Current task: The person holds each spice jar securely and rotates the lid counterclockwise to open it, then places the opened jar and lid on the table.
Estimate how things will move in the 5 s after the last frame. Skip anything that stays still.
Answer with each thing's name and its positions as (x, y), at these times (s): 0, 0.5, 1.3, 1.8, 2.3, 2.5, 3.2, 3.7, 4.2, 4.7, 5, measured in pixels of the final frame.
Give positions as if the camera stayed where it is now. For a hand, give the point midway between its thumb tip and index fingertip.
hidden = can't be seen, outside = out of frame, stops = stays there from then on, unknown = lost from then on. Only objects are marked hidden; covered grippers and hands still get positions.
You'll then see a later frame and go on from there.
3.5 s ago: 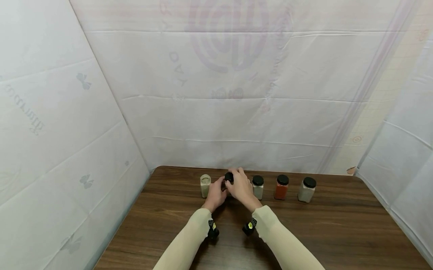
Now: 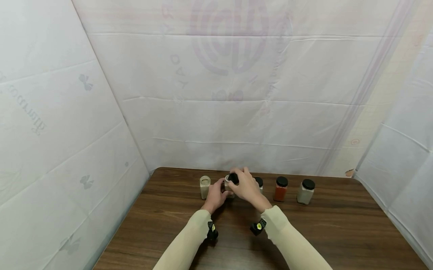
black jar lid with white liner: (233, 178) (235, 182) (240, 187) (239, 191) (237, 197) (235, 200) (231, 212) (229, 214) stops
right hand: (224, 177) (227, 181) (231, 186) (232, 192) (230, 199) (228, 202) (224, 213) (224, 216) (223, 217) (223, 216) (224, 214)

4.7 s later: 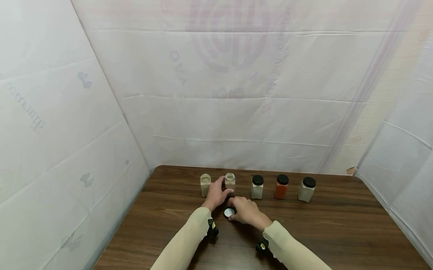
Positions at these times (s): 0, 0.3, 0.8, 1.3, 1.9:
right hand: (223, 214) (225, 211) (232, 200) (233, 192) (241, 186)

